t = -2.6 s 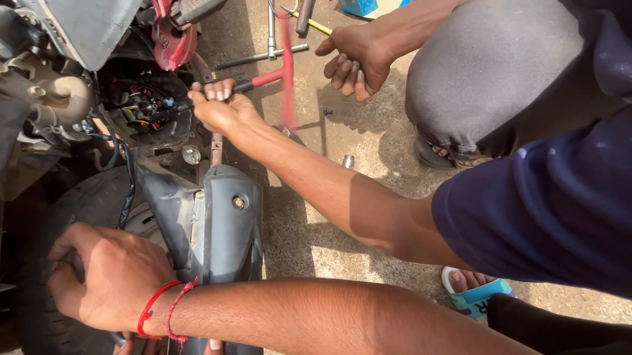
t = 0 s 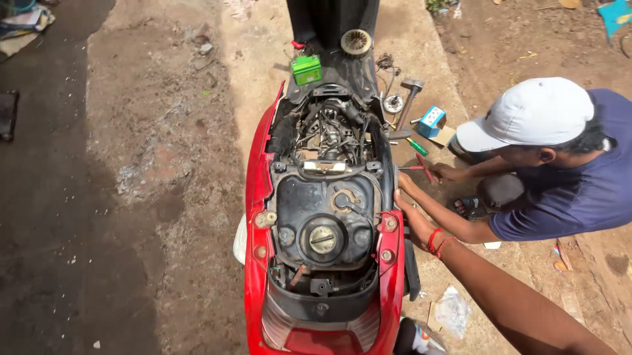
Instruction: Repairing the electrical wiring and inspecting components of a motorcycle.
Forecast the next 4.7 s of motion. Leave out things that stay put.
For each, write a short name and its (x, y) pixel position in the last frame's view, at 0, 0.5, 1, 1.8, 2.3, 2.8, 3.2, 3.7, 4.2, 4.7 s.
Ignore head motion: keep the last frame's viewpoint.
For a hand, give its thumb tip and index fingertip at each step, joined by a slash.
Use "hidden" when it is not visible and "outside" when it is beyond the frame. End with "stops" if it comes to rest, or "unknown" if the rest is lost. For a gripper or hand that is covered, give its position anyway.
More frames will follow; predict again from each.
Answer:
right hand: (400, 190)/(386, 201) (420, 210)/(418, 200) (437, 241)/(428, 220) (464, 215)/(432, 219) (427, 156)/(435, 162) (419, 131)/(414, 133) (411, 140)/(408, 140) (414, 216)/(414, 213) (400, 240)/(401, 234) (423, 232)/(425, 225)

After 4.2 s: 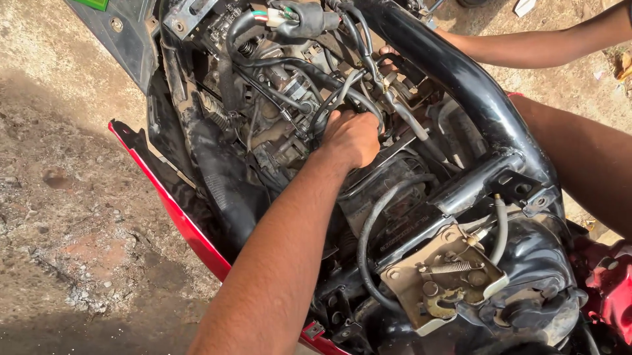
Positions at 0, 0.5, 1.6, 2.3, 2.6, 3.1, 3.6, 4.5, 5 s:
left hand: (363, 142)/(372, 138) (361, 154)/(382, 143) (327, 162)/(324, 146) (331, 163)/(339, 158) (338, 168)/(343, 160) (343, 106)/(348, 96) (338, 107)/(356, 101) (352, 89)/(339, 96) (314, 50)/(327, 67)
right hand: (439, 153)/(436, 141) (458, 122)/(455, 108) (412, 142)/(407, 134) (398, 138)/(377, 129) (415, 142)/(399, 127) (385, 164)/(391, 154) (385, 148)/(381, 130) (386, 172)/(393, 129) (412, 167)/(400, 118)

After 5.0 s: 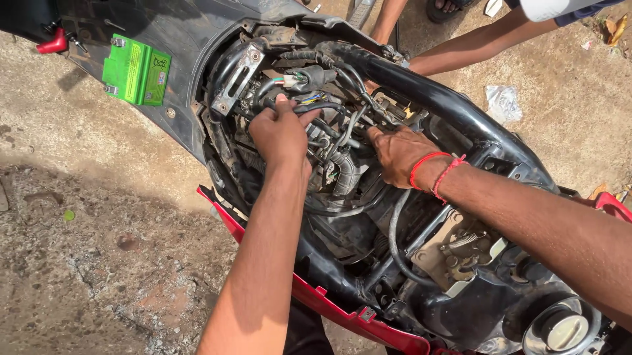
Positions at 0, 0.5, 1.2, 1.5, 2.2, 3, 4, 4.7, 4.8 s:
black sleeved cable with yellow, white and blue wire ends: (308, 105) (131, 82) (361, 129) (325, 174) (290, 264) (304, 241) (333, 63) (356, 92) (353, 90)
wiring harness connector with black rubber boot: (301, 79) (301, 79) (301, 79) (301, 79) (301, 79) (301, 79) (307, 53) (314, 64) (316, 63)
left hand: (283, 96)/(298, 106) (205, 96)/(207, 81) (363, 210)/(366, 194) (326, 227)/(307, 183) (301, 220)/(303, 198) (294, 229)/(284, 221) (294, 49)/(301, 31) (310, 58)/(313, 48) (310, 54)/(315, 45)
right hand: (389, 170)/(371, 130) (399, 176)/(373, 147) (329, 149)/(320, 153) (301, 169)/(287, 172) (288, 250)/(298, 219) (299, 223)/(307, 212) (319, 57)/(309, 62) (329, 68)/(329, 74) (328, 61)/(325, 72)

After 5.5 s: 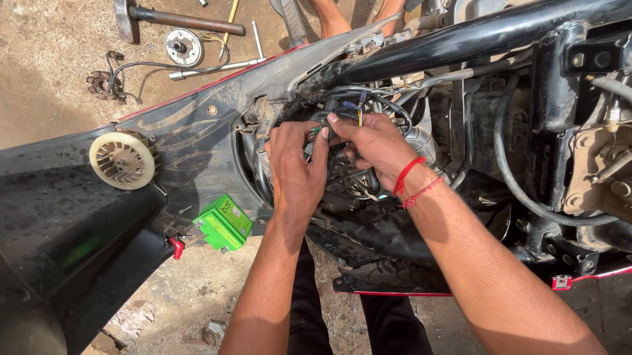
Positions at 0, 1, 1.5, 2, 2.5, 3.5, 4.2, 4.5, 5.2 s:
black sleeved cable with yellow, white and blue wire ends: (359, 112) (347, 125) (343, 132) (357, 169) (356, 127) (370, 113) stops
wiring harness connector with black rubber boot: (320, 126) (310, 125) (318, 121) (318, 121) (326, 115) (348, 118) (352, 117) (348, 124) (354, 127)
left hand: (326, 131)/(319, 126) (315, 125)/(321, 128) (329, 126)/(324, 123) (327, 124)/(321, 121) (328, 124)/(327, 116) (344, 126)/(345, 112) (352, 127)/(353, 111) (362, 127)/(359, 119) (364, 134)/(363, 124)
right hand: (330, 117)/(334, 136) (325, 147)/(329, 110) (343, 137)/(331, 117) (357, 152)/(351, 150) (366, 123)/(365, 116) (382, 116)/(374, 100) (369, 125)/(370, 117) (366, 118)/(369, 111) (372, 124)/(373, 117)

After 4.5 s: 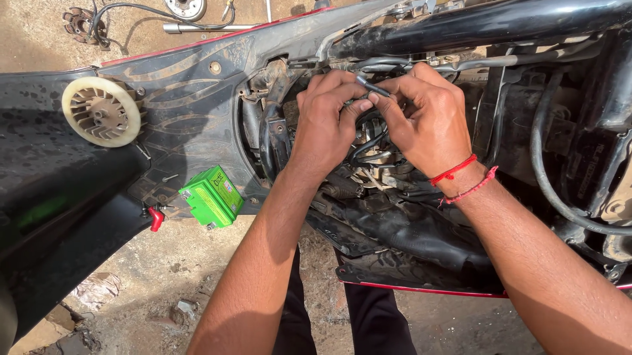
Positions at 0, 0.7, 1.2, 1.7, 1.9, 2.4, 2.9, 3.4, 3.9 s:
black sleeved cable with yellow, white and blue wire ends: (375, 89) (376, 94) (378, 92) (382, 97) (379, 93) (383, 92) (392, 118) (387, 117) (383, 117)
wiring harness connector with black rubber boot: (352, 102) (359, 105) hidden hidden hidden hidden (367, 112) stops
left hand: (370, 106)/(367, 96) (372, 114)/(372, 103) (368, 110)/(371, 96) (369, 116)/(366, 103) (367, 115)/(365, 104) (370, 115)/(370, 100) (366, 120)/(369, 108) stops
right hand: (378, 97)/(381, 89) (382, 103)/(384, 96) (386, 98)/(387, 93) (380, 103)/(393, 106) (383, 101)/(387, 99) (388, 101)/(391, 98) (409, 122)/(385, 99) (394, 120)/(382, 107) (385, 117)/(381, 108)

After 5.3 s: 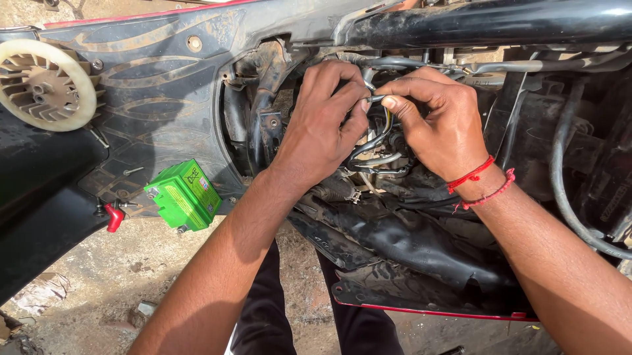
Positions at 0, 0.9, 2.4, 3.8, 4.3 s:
black sleeved cable with yellow, white and blue wire ends: (382, 104) (380, 111) (378, 107) (364, 111) (377, 103)
wiring harness connector with black rubber boot: (366, 97) (362, 105) (364, 101) (352, 101) (363, 107)
left hand: (364, 108)/(364, 95) (354, 111)/(362, 102) (356, 111)/(360, 102) (348, 108)/(342, 93) (359, 109)/(355, 98)
right hand: (384, 102)/(380, 90) (382, 108)/(378, 99) (382, 113)/(376, 95) (365, 131)/(361, 125) (375, 117)/(378, 95)

